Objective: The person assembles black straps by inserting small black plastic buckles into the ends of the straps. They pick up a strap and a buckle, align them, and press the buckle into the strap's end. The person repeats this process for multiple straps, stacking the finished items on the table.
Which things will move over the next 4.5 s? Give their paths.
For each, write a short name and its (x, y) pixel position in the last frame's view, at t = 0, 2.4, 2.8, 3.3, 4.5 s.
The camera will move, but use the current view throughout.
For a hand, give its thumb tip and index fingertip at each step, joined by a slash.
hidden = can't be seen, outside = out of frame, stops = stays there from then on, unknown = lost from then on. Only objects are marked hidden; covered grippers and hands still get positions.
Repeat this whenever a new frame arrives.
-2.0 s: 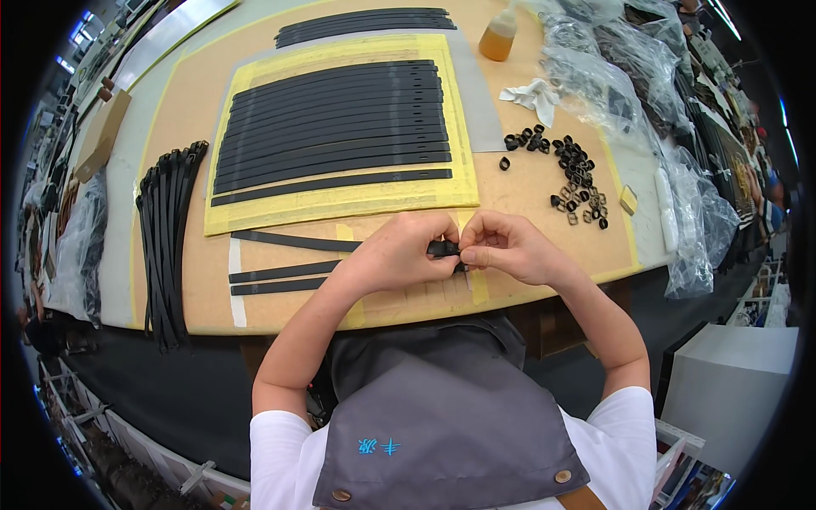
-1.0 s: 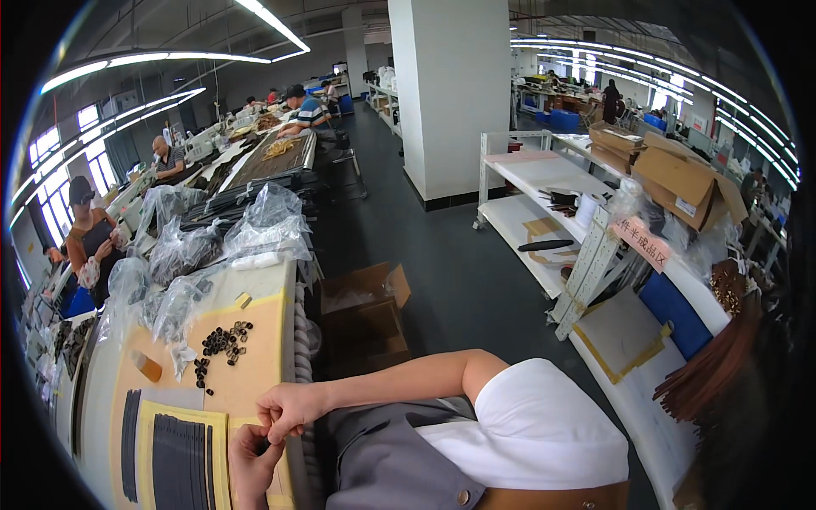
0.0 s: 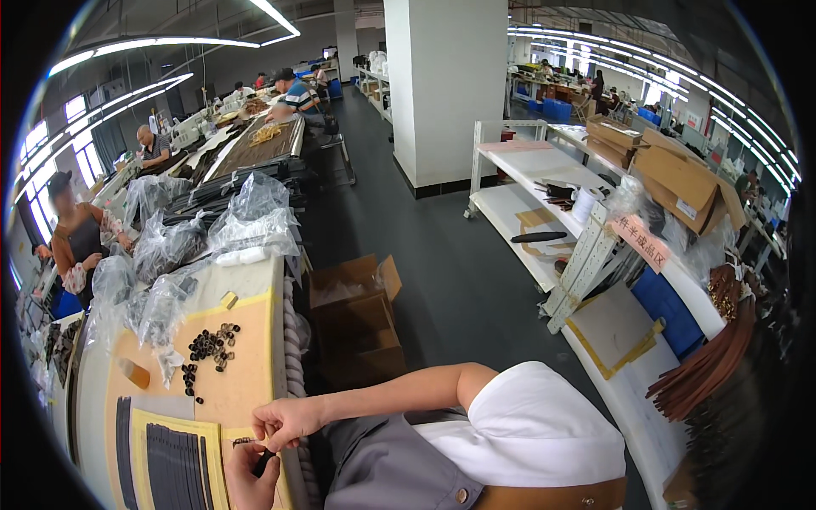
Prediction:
black strap: (260, 467) (247, 499) (241, 504) outside outside
left hand: (273, 459)/(265, 450) (254, 498)/(245, 493) (247, 501)/(238, 497) (250, 505)/(237, 496) (226, 470)/(215, 468)
right hand: (272, 450)/(264, 438) (246, 490)/(241, 482) (239, 493)/(232, 484) (237, 493)/(233, 487) (217, 444)/(215, 450)

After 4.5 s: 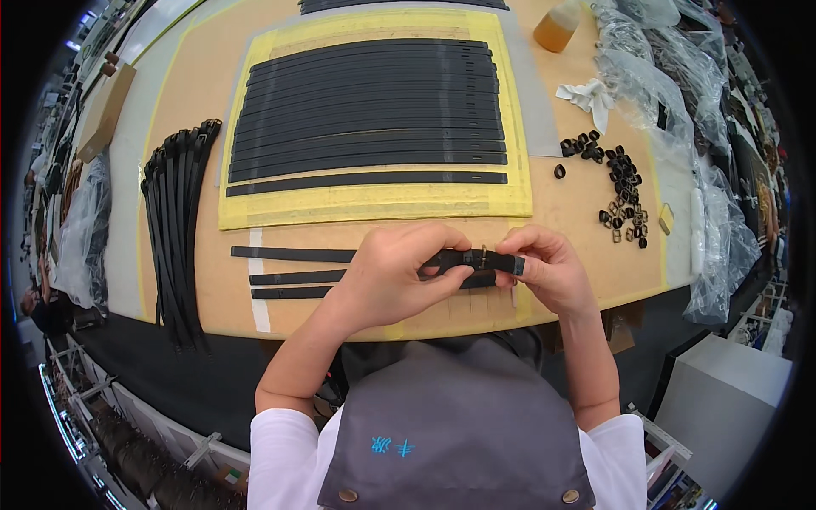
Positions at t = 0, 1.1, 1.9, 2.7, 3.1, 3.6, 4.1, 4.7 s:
black strap: (363, 258) (393, 283) (377, 305) (376, 312) (414, 272) (424, 293) stops
black strap: (366, 177) (366, 177) (366, 177) (366, 177) (366, 177) (366, 177) (367, 192) (408, 216)
black keeper loop: (560, 171) (560, 171) (560, 171) (560, 171) (560, 171) (557, 173) (554, 204) (528, 218)
small metal buckle: (483, 258) hidden hidden hidden hidden (510, 276) stops
left hand: (464, 271)/(464, 249) (483, 285)/(484, 264) (483, 295)/(482, 274) (471, 325)/(472, 311) (400, 269)/(406, 254) (396, 258)/(396, 254) (450, 198)/(445, 187) (476, 222)/(472, 211)
right hand: (512, 265)/(499, 248) (503, 275)/(499, 272) (499, 285)/(500, 282) (481, 318)/(490, 321) (471, 268)/(492, 277) (551, 177)/(556, 170) (550, 209)/(547, 197) (534, 221)/(525, 206)

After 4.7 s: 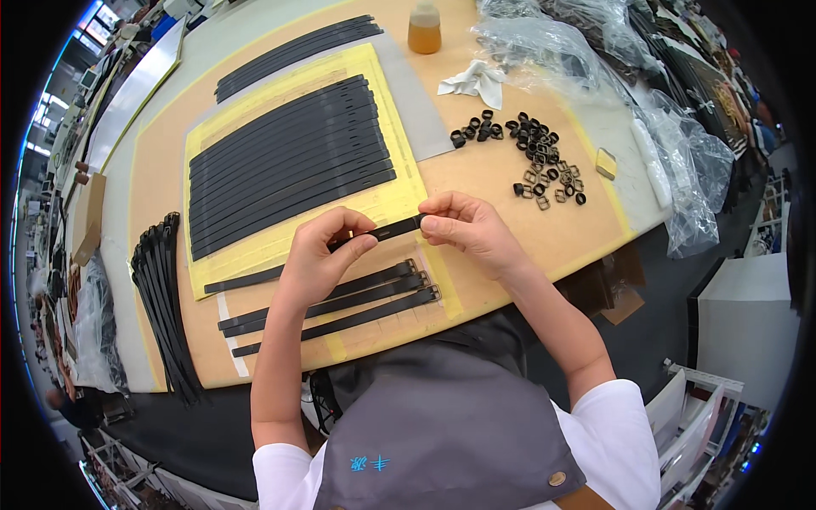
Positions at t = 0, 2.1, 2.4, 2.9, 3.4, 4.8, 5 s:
black strap: (319, 252) (325, 276) (324, 281) (320, 290) (316, 299) (311, 313) (315, 304)
small metal buckle: hidden (504, 240) (501, 240) (493, 246) (447, 268) (404, 289) (410, 275)
left hand: (373, 240)/(367, 231) (387, 258)/(381, 242) (389, 264)/(385, 249) (388, 275)/(382, 261) (397, 289)/(392, 274) (411, 300)/(399, 283) (400, 294)/(388, 270)
right hand: (427, 221)/(420, 210) (521, 234)/(519, 228) (508, 247)/(512, 241) (495, 249)/(503, 250) (459, 268)/(457, 265) (403, 286)/(412, 276) (411, 269)/(417, 258)

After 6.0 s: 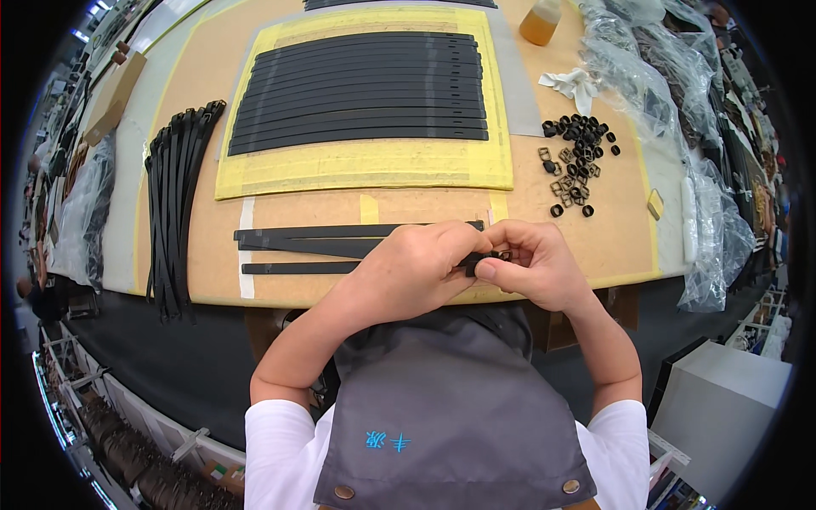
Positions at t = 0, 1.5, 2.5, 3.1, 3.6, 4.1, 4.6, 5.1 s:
black strap: (338, 246) (338, 246) (338, 246) (338, 246) (352, 310) (358, 331) (114, 266) (159, 235)
black strap: (360, 249) (353, 249) (331, 248) (347, 225) (350, 292) (359, 307) (128, 244) (166, 232)
black strap: (357, 231) (357, 231) (357, 231) (357, 231) (356, 299) (359, 319) (119, 257) (162, 234)
black strap: (344, 268) (344, 268) (344, 268) (344, 268) (362, 324) (369, 339) (111, 273) (163, 236)
small metal buckle: (502, 255) hidden hidden hidden (424, 181) (392, 181) hidden hidden
left hand: (476, 275)/(477, 250) (461, 268)/(463, 250) (457, 280)/(451, 257) (317, 228)/(317, 220) (337, 325)/(313, 315) (361, 356)/(379, 347) (144, 292)/(157, 257) (170, 249)/(178, 250)
right hand: (479, 268)/(470, 252) (476, 257)/(478, 264) (473, 261)/(492, 275) (432, 226)/(450, 180) (386, 318)/(356, 266) (401, 306)/(350, 275) (146, 164)/(106, 184) (179, 229)/(170, 193)

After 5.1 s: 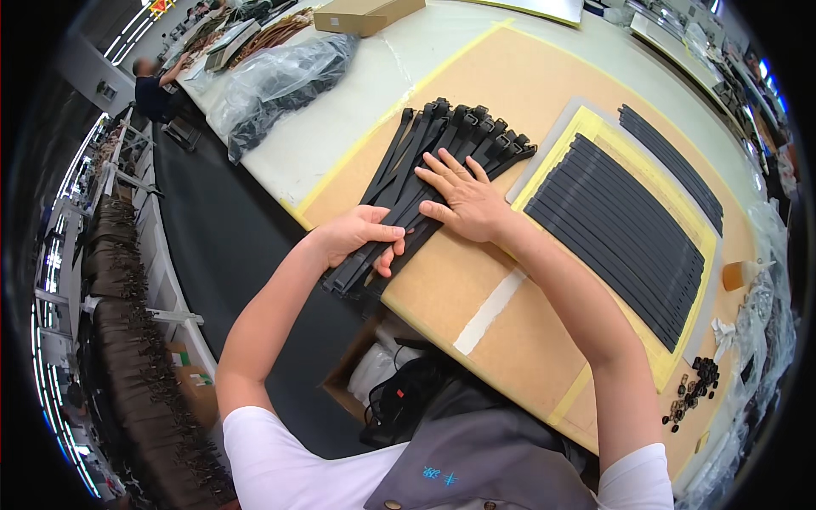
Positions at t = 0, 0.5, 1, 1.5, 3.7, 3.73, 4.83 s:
black strap: hidden hidden (582, 291) (582, 291) (582, 291) (582, 291) (576, 318)
row of black straps: (621, 236) (621, 236) (621, 236) (625, 238) (615, 266) stops
left hand: (402, 231)/(404, 235) (405, 236)/(416, 195) (409, 224)/(416, 184) (655, 236)/(657, 199) (633, 254)/(631, 216) (633, 254)/(631, 216) (626, 373)/(633, 365)
right hand: (419, 217)/(424, 169) (418, 201)/(412, 160) (576, 277)/(592, 238) (630, 367)/(663, 345) (641, 389)/(658, 388) stops

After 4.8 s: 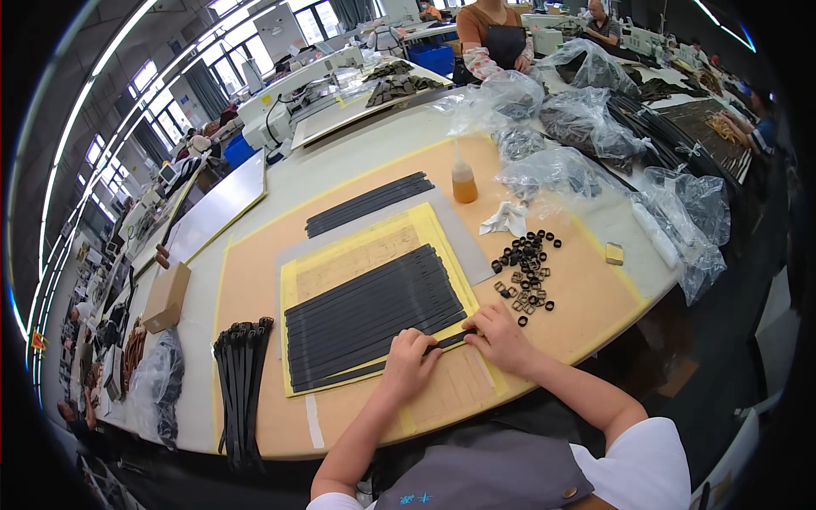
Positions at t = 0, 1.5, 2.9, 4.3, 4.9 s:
black strap: (383, 366) (399, 394) (410, 396) stops
black keeper loop: hidden (486, 365) (467, 374) hidden hidden
small metal buckle: hidden hidden hidden (520, 350) (499, 349)
left hand: (439, 351)/(433, 343) (471, 378)/(468, 367) (473, 381)/(467, 369) (467, 377)/(462, 368) (472, 369)/(464, 361)
right hand: (469, 337)/(472, 331) (536, 350)/(537, 348) (482, 362)/(486, 367) (521, 349)/(524, 347) (504, 344)/(508, 341)

